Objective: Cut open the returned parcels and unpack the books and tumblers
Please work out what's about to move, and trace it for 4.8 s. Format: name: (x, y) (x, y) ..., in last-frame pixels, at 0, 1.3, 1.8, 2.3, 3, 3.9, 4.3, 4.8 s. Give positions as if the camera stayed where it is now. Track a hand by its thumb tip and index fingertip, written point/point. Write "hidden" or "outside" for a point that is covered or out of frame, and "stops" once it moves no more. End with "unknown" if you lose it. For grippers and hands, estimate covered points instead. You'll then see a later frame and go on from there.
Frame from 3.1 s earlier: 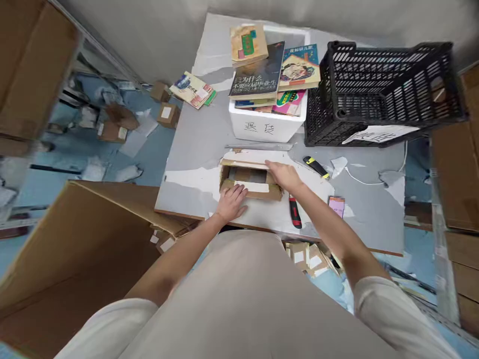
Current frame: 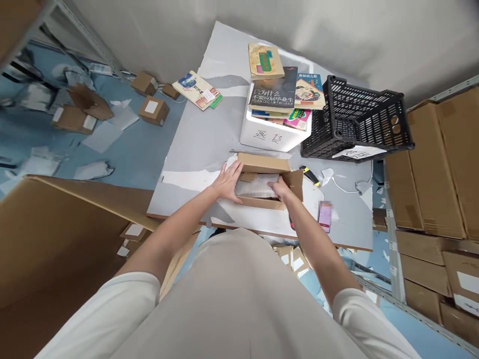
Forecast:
small cardboard box with opened flaps: (265, 182) (268, 198) stops
black crossword book: hidden (221, 184) (205, 175) (207, 189) (213, 178) (279, 190) (282, 192) (288, 185)
white foam wrapping sheet: hidden (223, 165) (212, 162) (216, 167) (192, 131) (193, 175) stops
left hand: (243, 203)/(244, 164) (188, 189)/(190, 178) (178, 175)/(174, 172) (183, 172)/(195, 173) (191, 182)/(194, 174) (219, 184)/(215, 168) (245, 203)/(246, 203) (249, 195)/(276, 201)

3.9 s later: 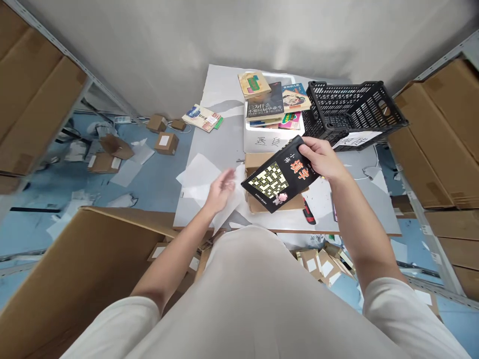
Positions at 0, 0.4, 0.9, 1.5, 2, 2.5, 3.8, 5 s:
black crossword book: (282, 175) (281, 176) (281, 170) (286, 174) (288, 178) (275, 173) (301, 127) (287, 85)
left hand: (233, 182)/(227, 172) (257, 191)/(257, 193) (258, 183)/(283, 188) (273, 198)/(269, 191) (275, 196)/(277, 194) (256, 191)/(264, 189) (275, 164)/(273, 164) (252, 205)/(249, 190)
right hand: (297, 148)/(289, 147) (322, 157)/(310, 150) (318, 161)/(314, 154) (315, 150)/(309, 147) (331, 153)/(308, 140) (309, 153)/(302, 152) (325, 126)/(321, 117) unknown

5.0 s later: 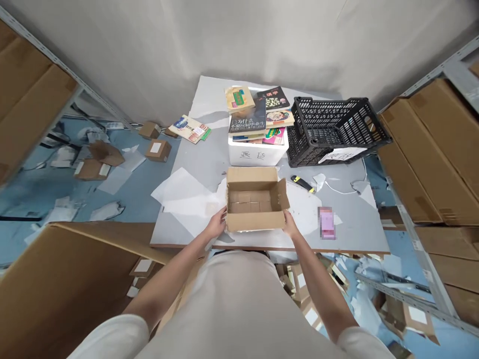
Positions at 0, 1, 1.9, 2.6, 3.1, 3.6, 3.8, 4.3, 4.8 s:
small cardboard box with opened flaps: (255, 200) (252, 200) (300, 227) outside outside (315, 331) (315, 331) hidden hidden
white foam wrapping sheet: (187, 199) (187, 199) (244, 237) (335, 269) (318, 271) (307, 273) (307, 273) hidden hidden
left hand: (232, 224)/(232, 206) (234, 222)/(227, 203) (263, 228)/(264, 215) outside unknown

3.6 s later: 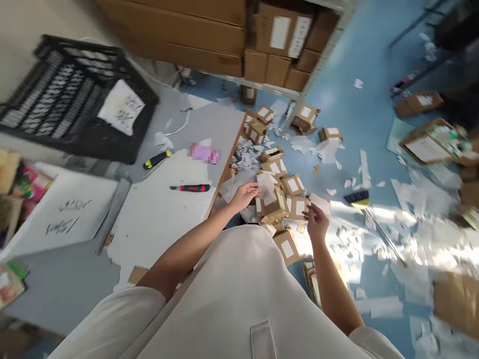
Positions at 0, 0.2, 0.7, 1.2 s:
left hand: (258, 190)/(258, 185) (214, 197)/(213, 194) (139, 331)/(146, 322) outside
right hand: (309, 208)/(308, 204) (266, 192)/(265, 187) (155, 260)/(156, 257) (158, 358)/(164, 356)

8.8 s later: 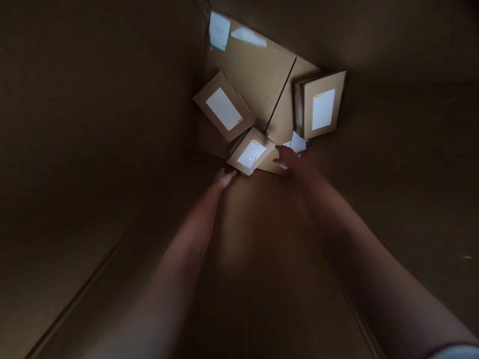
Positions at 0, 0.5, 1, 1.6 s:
taped cardboard parcel with white label: (251, 153) (252, 156) (278, 198) hidden
left hand: (236, 171)/(229, 168) (226, 153)/(235, 159) (245, 210)/(238, 200) unknown
right hand: (270, 160)/(272, 148) (264, 151)/(271, 144) (312, 220)/(319, 211) unknown

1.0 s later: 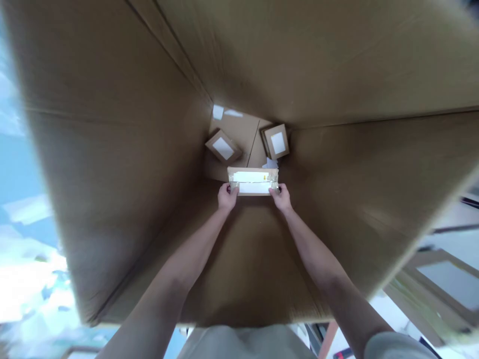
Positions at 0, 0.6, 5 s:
taped cardboard parcel with white label: (253, 182) outside hidden
taped cardboard parcel with white label: (275, 142) (275, 142) (274, 157)
left hand: (238, 189)/(234, 186) outside (266, 166)/(252, 160)
right hand: (270, 189)/(275, 188) outside (296, 169)/(274, 168)

